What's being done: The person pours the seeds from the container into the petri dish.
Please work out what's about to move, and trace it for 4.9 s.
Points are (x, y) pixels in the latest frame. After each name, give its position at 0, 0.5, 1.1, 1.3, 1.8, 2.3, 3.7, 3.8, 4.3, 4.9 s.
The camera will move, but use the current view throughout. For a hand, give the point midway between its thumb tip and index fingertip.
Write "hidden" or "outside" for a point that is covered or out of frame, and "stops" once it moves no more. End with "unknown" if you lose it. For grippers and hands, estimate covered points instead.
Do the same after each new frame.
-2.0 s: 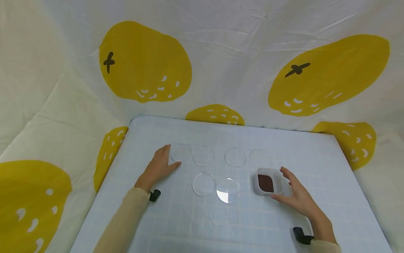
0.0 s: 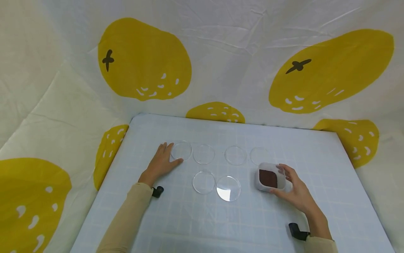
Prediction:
translucent square seed container: (271, 178) (265, 169) (247, 157) (240, 151) (226, 145) (215, 139) (194, 135) (193, 135) (189, 136) (186, 137)
right hand: (277, 179) (271, 171) (252, 157) (244, 153) (229, 145) (218, 140) (196, 135) (195, 135) (191, 135) (188, 135)

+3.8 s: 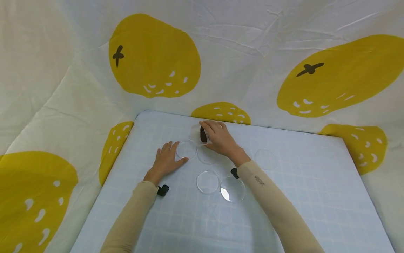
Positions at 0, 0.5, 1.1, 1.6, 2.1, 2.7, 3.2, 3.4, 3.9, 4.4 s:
translucent square seed container: (199, 135) (196, 136) (193, 137) (192, 137) stops
right hand: (202, 135) (198, 134) (194, 135) (192, 135) (191, 137) (189, 136) stops

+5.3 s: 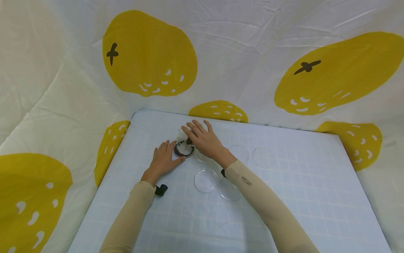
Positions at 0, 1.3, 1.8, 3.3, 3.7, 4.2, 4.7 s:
translucent square seed container: (188, 137) (197, 135) (209, 138) (274, 159) (292, 164) (294, 167) (294, 168)
right hand: (186, 134) (197, 134) (209, 137) (281, 161) (297, 167) (302, 168) (303, 169)

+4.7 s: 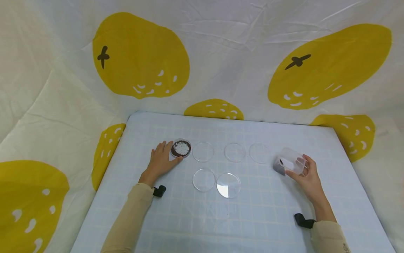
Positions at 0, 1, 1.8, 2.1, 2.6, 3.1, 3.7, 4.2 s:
right hand: (299, 164) (298, 157) (248, 146) (232, 143) (216, 143) (211, 149) (208, 152) (207, 152)

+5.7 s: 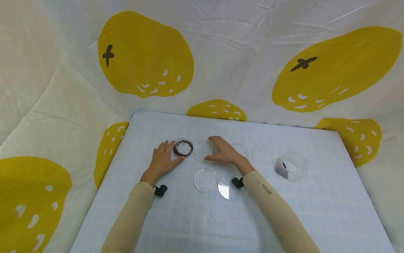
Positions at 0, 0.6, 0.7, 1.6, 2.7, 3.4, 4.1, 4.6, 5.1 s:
clear round petri dish lid: (204, 150) (204, 149) (204, 148) (201, 144) (188, 143) (183, 144) (180, 146) stops
right hand: (206, 149) (202, 145) (202, 144) (196, 143) (183, 141) (179, 143) (176, 146) stops

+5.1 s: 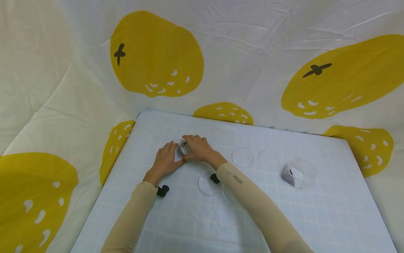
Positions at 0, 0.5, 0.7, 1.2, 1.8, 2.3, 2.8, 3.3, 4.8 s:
right hand: (181, 148) (180, 148) (180, 149) (182, 147) (196, 148) (212, 155) (231, 161) (261, 166) (316, 174)

